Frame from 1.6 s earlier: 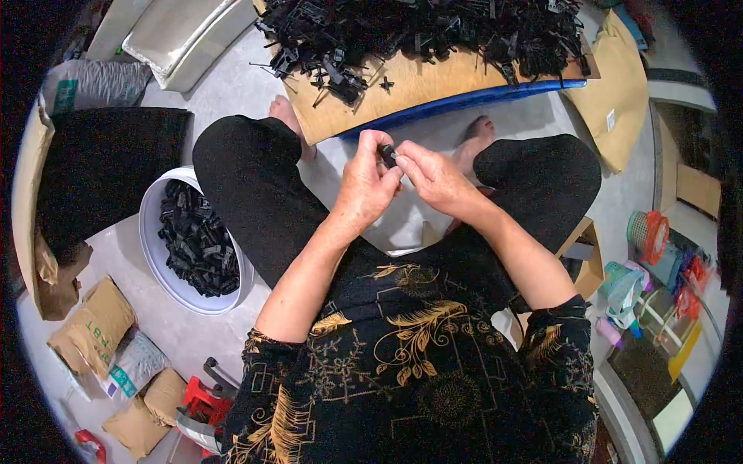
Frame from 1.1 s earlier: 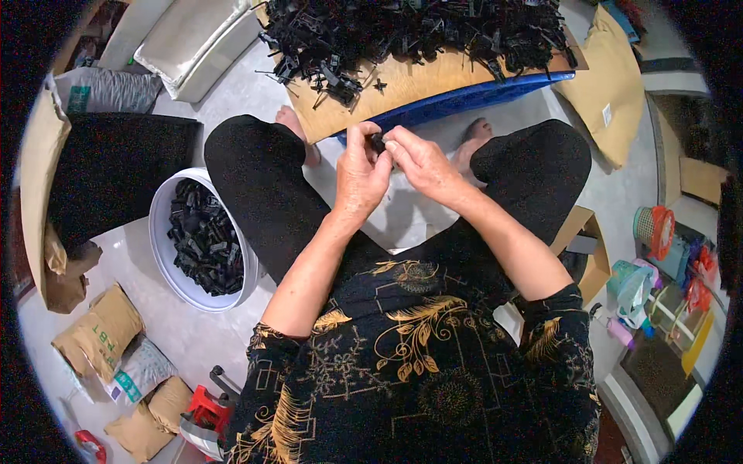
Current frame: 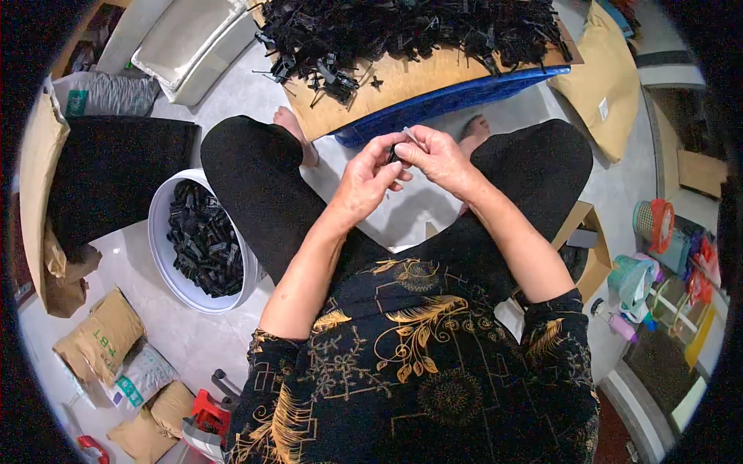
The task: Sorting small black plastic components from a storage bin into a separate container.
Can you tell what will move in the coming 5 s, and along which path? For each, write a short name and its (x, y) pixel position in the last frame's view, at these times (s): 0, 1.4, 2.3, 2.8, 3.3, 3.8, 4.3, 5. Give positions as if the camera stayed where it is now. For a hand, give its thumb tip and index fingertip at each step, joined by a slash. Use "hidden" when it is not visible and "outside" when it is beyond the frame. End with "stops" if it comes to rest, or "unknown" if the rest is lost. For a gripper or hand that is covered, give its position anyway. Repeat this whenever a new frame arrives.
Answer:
small metal blade: (409, 133) (380, 140) (419, 58) (430, 51) (417, 81) (405, 109) (394, 135) (387, 137)
black plastic component: (395, 154) (374, 145) (374, 171) (376, 178) (362, 174) (368, 179) hidden hidden
black plastic component: hidden hidden hidden hidden (371, 126) (376, 129) (387, 132) (382, 136)
left hand: (403, 165)/(405, 139) (378, 147)/(379, 128) (370, 136)/(377, 144) (379, 144)/(382, 139) (360, 127)/(371, 117) (380, 141)/(373, 120) (391, 145)/(390, 123) (385, 143)/(385, 122)
right hand: (398, 147)/(396, 148) (381, 140)/(373, 141) (413, 62)/(417, 73) (425, 56)/(421, 66) (392, 153)/(380, 144) (400, 142)/(391, 131) (395, 136)/(388, 130) (387, 135)/(380, 134)

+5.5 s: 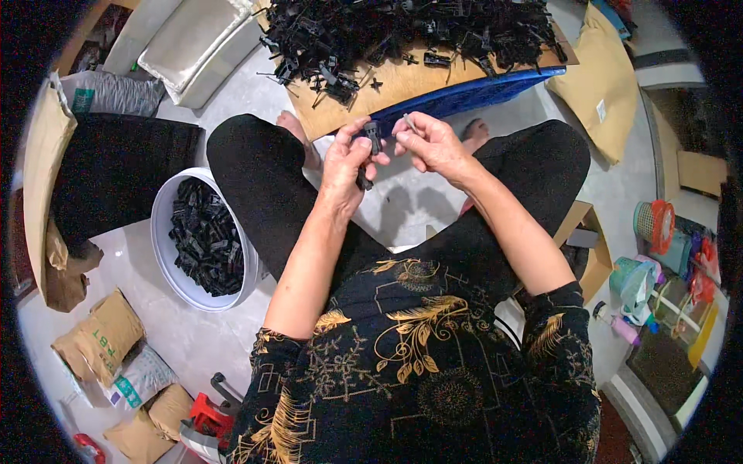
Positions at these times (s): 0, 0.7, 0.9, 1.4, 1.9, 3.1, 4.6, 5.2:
small metal blade: (409, 121) (401, 132) (396, 144) (388, 148) hidden (415, 128) hidden (417, 124)
black plastic component: (373, 137) (390, 146) (386, 145) (381, 150) (209, 157) hidden hidden hidden
black plastic component: (437, 59) (437, 59) (437, 59) (437, 59) (437, 59) (389, 143) (380, 137) (378, 145)
left hand: (368, 139)/(367, 122) (400, 158)/(395, 135) (399, 153)/(392, 136) (388, 159)/(382, 142) (232, 156)/(212, 140) (394, 156)/(386, 119) (389, 143)/(379, 125) (376, 142)/(378, 123)
right hand: (397, 133)/(396, 135) (399, 138)/(396, 155) (399, 145)/(400, 160) (390, 150)/(393, 156) (446, 92)/(440, 74) (401, 142)/(404, 146) (392, 133)/(394, 135) (402, 141)/(403, 139)

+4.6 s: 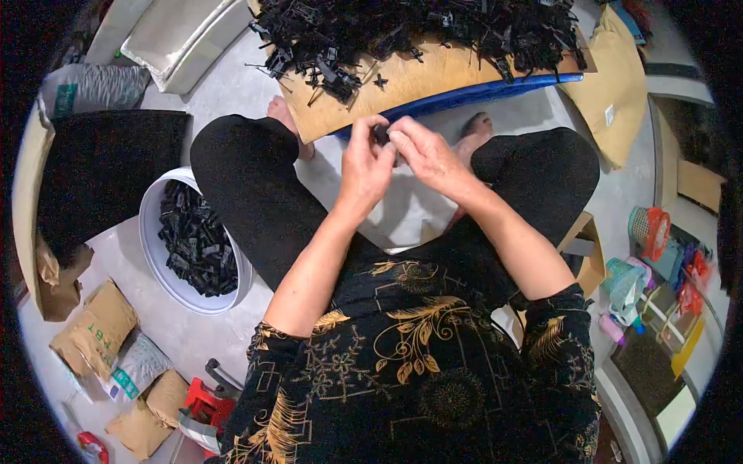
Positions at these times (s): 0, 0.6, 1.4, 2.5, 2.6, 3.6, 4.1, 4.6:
small metal blade: hidden (424, 128) (405, 133) (389, 138) (388, 137) (477, 74) (415, 135) (408, 148)
black plastic component: (381, 135) (379, 144) (394, 143) (381, 144) (380, 142) hidden hidden hidden
black plastic component: hidden hidden hidden hidden hidden (463, 75) (401, 144) (394, 141)
left hand: (391, 144)/(381, 124) (377, 145)/(380, 122) (398, 155)/(401, 130) (387, 143)/(388, 121) (387, 142)/(388, 120) (397, 148)/(394, 128) (418, 167)/(400, 127) (406, 153)/(396, 131)
right hand: (396, 135)/(397, 136) (406, 146)/(408, 143) (407, 134)/(398, 142) (388, 140)/(383, 138) (390, 138)/(385, 135) (464, 81)/(475, 90) (404, 145)/(407, 153) (414, 142)/(410, 154)

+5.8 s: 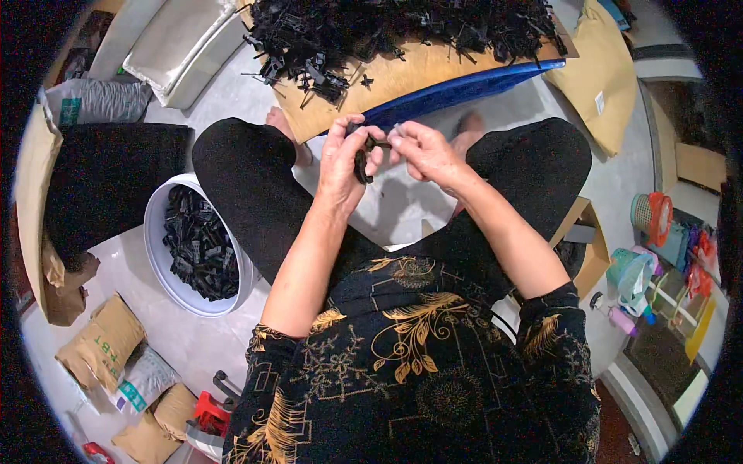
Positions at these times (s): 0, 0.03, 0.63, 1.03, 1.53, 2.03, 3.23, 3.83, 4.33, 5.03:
small metal blade: (398, 129) (402, 126) (416, 123) (413, 124) (396, 134) (394, 131) (521, 50) (517, 46) (410, 135) (396, 154)
black plastic component: (362, 172) (361, 172) (369, 185) (376, 190) hidden hidden hidden hidden hidden hidden
black plastic component: (370, 145) (369, 145) (386, 146) (395, 143) (388, 133) (388, 130) (148, 227) hidden hidden hidden
black plastic component: hidden hidden hidden hidden hidden hidden hidden (500, 53) (399, 146) (384, 153)
left hand: (366, 129)/(363, 118) (364, 129)/(362, 117) (379, 142)/(384, 124) (397, 150)/(399, 129) (388, 147)/(387, 126) (389, 143)/(389, 123) (154, 229)/(141, 218) (256, 169)/(235, 139) (416, 172)/(395, 127) (401, 163)/(387, 143)
right hand: (394, 136)/(391, 139) (395, 135)/(393, 138) (402, 132)/(398, 137) (400, 136)/(395, 138) (399, 132)/(388, 135) (395, 131)/(384, 129) (507, 57)/(518, 47) (505, 54)/(514, 58) (402, 152)/(404, 153) (397, 154)/(400, 163)

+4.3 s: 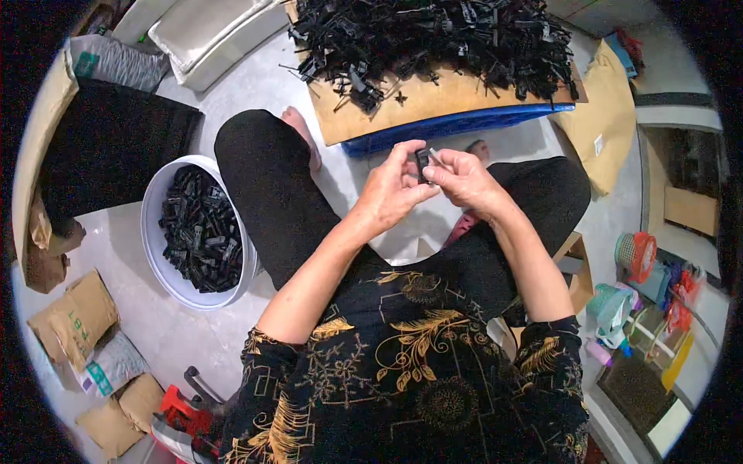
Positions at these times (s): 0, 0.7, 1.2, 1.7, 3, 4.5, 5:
small metal blade: (435, 155) (418, 172) (410, 170) (416, 160) hidden hidden hidden
black plastic component: (424, 165) (406, 169) (401, 169) (384, 148) (412, 155) (401, 180) (396, 193)
left hand: (436, 190)/(422, 146) (420, 181)/(409, 160) (408, 178)/(400, 159) (398, 152)/(389, 136) (412, 165)/(415, 143) (398, 148)/(402, 155) (399, 159)/(402, 152)
right hand: (426, 170)/(426, 172) (420, 172)/(419, 181) (414, 172)/(415, 177) (420, 160)/(415, 156) (421, 159)/(408, 159) (426, 84)/(410, 64) (411, 85)/(407, 69)

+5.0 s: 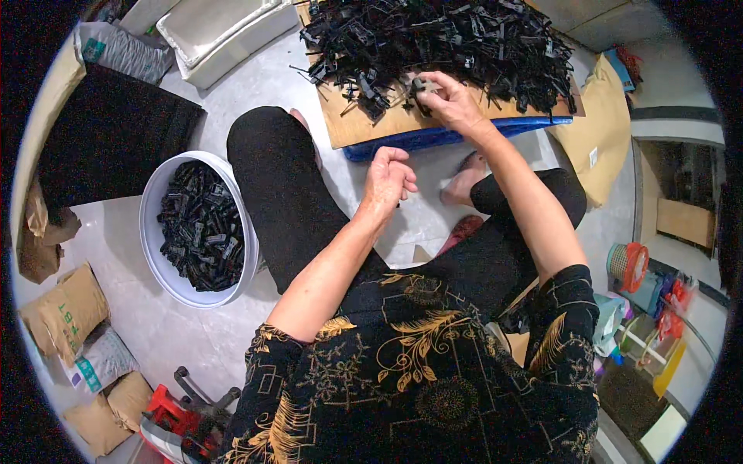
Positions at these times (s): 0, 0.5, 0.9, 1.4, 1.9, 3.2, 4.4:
small metal blade: hidden hidden hidden hidden hidden (442, 159) (415, 171)
black plastic component: (423, 88) (446, 77) (448, 70) (441, 79) (441, 82) (414, 167) (409, 173)
left hand: (404, 166)/(407, 158) (410, 162)/(392, 137) (412, 162)/(390, 134) (416, 164)/(391, 134) (420, 167)/(402, 139) (422, 180)/(415, 138) (419, 180)/(411, 168)
right hand: (420, 94)/(417, 78) (450, 74)/(451, 72) (448, 71)/(444, 62) (441, 78)/(441, 68) (440, 89)/(446, 85) (433, 170)/(438, 181) (421, 175)/(420, 179)

